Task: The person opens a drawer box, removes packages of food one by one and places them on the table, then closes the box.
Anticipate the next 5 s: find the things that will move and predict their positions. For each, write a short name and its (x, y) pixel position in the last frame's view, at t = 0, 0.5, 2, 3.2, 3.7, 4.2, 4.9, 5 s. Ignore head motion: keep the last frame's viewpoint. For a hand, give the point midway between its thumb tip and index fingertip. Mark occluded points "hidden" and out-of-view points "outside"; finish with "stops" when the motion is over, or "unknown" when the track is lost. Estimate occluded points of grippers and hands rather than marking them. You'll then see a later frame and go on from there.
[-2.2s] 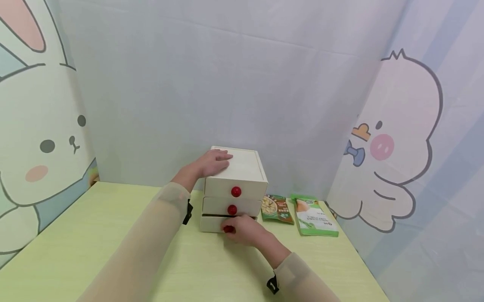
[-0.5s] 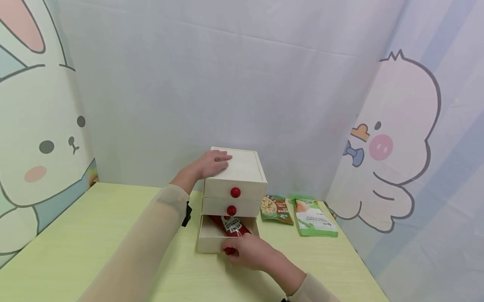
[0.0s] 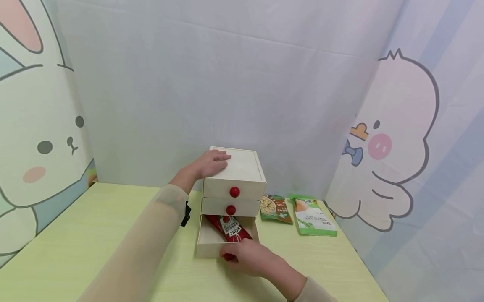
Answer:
white bottom drawer with red knob: (216, 244) (216, 249) (216, 256) (216, 257) (216, 258) (220, 255) stops
red Heinz ketchup pouch: (231, 228) (231, 228) (231, 228) (231, 228) (231, 228) (231, 228) (222, 238) (222, 239)
right hand: (223, 267) (223, 275) (221, 291) (219, 298) (218, 297) (224, 256) (217, 245) (217, 246)

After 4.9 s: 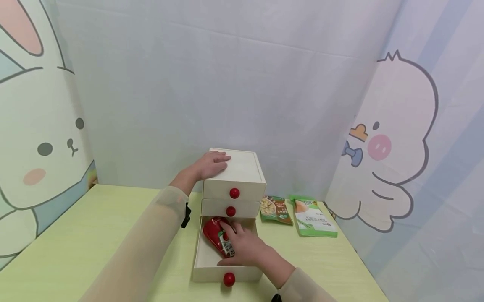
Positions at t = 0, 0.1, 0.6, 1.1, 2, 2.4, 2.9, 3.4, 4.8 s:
red Heinz ketchup pouch: (222, 240) (222, 240) (222, 241) (222, 239) (240, 241) (265, 242) (285, 240) (292, 241) (282, 239)
right hand: (217, 247) (218, 247) (216, 247) (217, 245) (241, 249) (267, 250) (288, 247) (297, 248) (269, 242)

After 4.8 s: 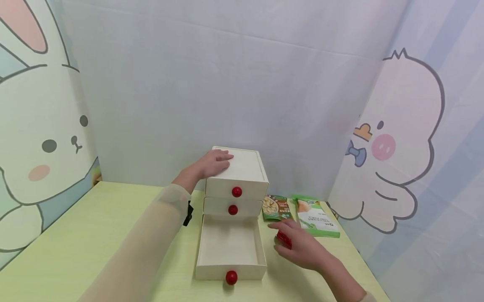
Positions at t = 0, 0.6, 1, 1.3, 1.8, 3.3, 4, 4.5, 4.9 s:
white bottom drawer with red knob: (230, 250) (230, 250) (230, 250) (230, 250) (230, 253) (227, 238) (222, 234) (217, 232) (216, 230)
red Heinz ketchup pouch: (284, 238) (305, 247) stops
right hand: (271, 241) (246, 267) (235, 284) (229, 296) (224, 295) (225, 260) (225, 249) (224, 244) (223, 241)

